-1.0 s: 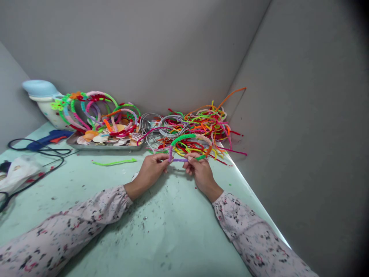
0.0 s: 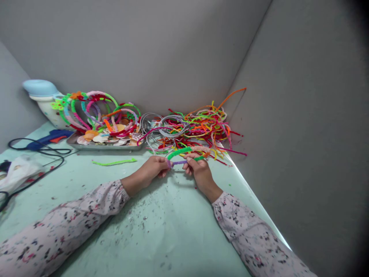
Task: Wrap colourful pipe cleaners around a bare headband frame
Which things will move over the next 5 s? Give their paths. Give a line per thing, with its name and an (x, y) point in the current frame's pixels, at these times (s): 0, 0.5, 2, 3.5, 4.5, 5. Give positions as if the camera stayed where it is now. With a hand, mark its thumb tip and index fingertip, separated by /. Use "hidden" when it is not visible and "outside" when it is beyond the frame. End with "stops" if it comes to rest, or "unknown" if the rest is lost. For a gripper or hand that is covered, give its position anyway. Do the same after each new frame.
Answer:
headband wrapped in multicoloured pipe cleaners: (188, 154) (190, 149) (190, 149) (190, 152) (189, 149) (191, 142)
left hand: (172, 165)/(170, 170) (174, 166)/(173, 168) (172, 162)/(173, 164) (170, 165)/(170, 165) (174, 163)/(172, 168) (173, 168)/(175, 162)

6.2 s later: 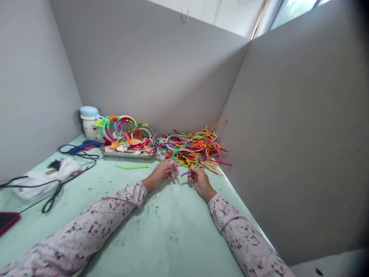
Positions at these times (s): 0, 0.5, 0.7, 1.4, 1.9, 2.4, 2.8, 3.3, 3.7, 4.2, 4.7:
headband wrapped in multicoloured pipe cleaners: (184, 160) (181, 157) (182, 158) (178, 160) (178, 160) (179, 159) (175, 167) (173, 170) (175, 169) (177, 170) (176, 175)
left hand: (175, 162)/(178, 167) (175, 166)/(176, 166) (176, 167)/(175, 166) (170, 161)/(172, 162) (170, 160)/(170, 162) (171, 162)/(169, 164) (168, 158)/(169, 161) (168, 159)/(168, 161) (168, 161)/(167, 163) (169, 164)/(172, 162) (173, 165)/(175, 164)
right hand: (191, 167)/(190, 170) (186, 171)/(185, 168) (186, 169)/(184, 169) (186, 169)/(184, 170) (184, 171)/(185, 170) (186, 170)/(186, 169) (185, 172)/(182, 171) (186, 170)/(182, 170) (186, 170)/(183, 171) (188, 168)/(188, 165) (175, 166)/(171, 162)

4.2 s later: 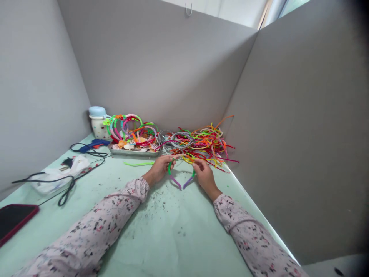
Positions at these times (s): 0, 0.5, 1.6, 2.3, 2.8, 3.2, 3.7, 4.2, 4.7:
headband wrapped in multicoloured pipe cleaners: (182, 166) (181, 171) (181, 174) (181, 175) (180, 169) (179, 171) (179, 172) (178, 171) (177, 170)
scissors with yellow and red handles: hidden hidden hidden hidden hidden hidden hidden (206, 158) (214, 156)
left hand: (174, 160)/(177, 158) (178, 161)/(180, 160) (179, 167)/(182, 162) (180, 168)/(183, 162) (175, 157)/(173, 161) (175, 158)/(173, 162) (175, 160)/(178, 160) (174, 160)/(179, 157) (175, 159)/(178, 154)
right hand: (194, 164)/(194, 161) (181, 162)/(176, 158) (183, 163)/(181, 162) (184, 161)/(181, 161) (193, 156)/(191, 156) (199, 161)/(197, 157) (198, 162)/(195, 154) (206, 157)/(203, 151) (214, 155)/(213, 150)

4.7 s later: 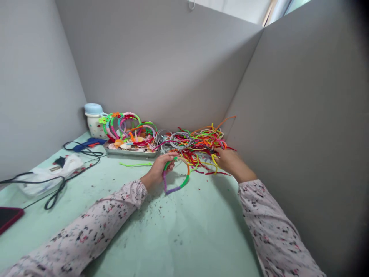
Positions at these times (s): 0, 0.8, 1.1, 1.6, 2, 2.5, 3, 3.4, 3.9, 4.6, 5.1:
headband wrapped in multicoloured pipe cleaners: (176, 171) (177, 167) (177, 168) (177, 167) (177, 168) (176, 167) (175, 167) (178, 167) (182, 168) (184, 162) (183, 159)
scissors with yellow and red handles: (215, 157) (188, 165) (188, 166) (188, 165) (188, 165) (189, 164) (190, 165) (193, 162) (196, 154) (194, 157) (197, 153)
left hand: (175, 159)/(178, 154) (176, 159)/(176, 152) (176, 159)/(176, 152) (176, 160)/(176, 153) (177, 160)/(177, 153) (177, 159)/(179, 154) (179, 160)/(180, 153) (179, 159)/(181, 154) (182, 164)/(186, 159) (187, 156)/(182, 163) (188, 158)/(184, 161)
right hand: (215, 156)/(214, 151) (188, 170)/(187, 158) (188, 170)/(186, 156) (189, 170)/(186, 156) (188, 170)/(185, 158) (186, 169)/(186, 160) (185, 169)/(187, 163) (188, 166)/(189, 157) (192, 158)/(194, 146) (188, 160)/(190, 150) (192, 159)/(195, 146)

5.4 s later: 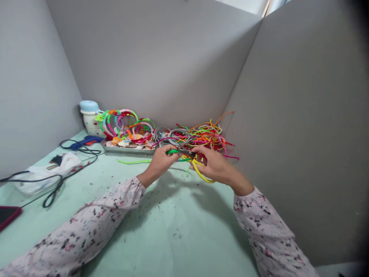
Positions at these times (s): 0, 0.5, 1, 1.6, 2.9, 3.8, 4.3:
scissors with yellow and red handles: (195, 160) (193, 160) (195, 161) (193, 160) (209, 160) (212, 178) (222, 178)
left hand: (182, 154)/(180, 154) (179, 155)/(177, 155) (178, 154)/(176, 156) (179, 156)/(177, 157) (178, 152)/(174, 156) (174, 149)/(175, 154) (174, 152)/(174, 155)
right hand: (192, 166)/(191, 153) (195, 165)/(189, 153) (195, 166)/(190, 154) (194, 165)/(190, 153) (210, 163)/(205, 154) (215, 178)/(206, 172) (192, 159)/(189, 162)

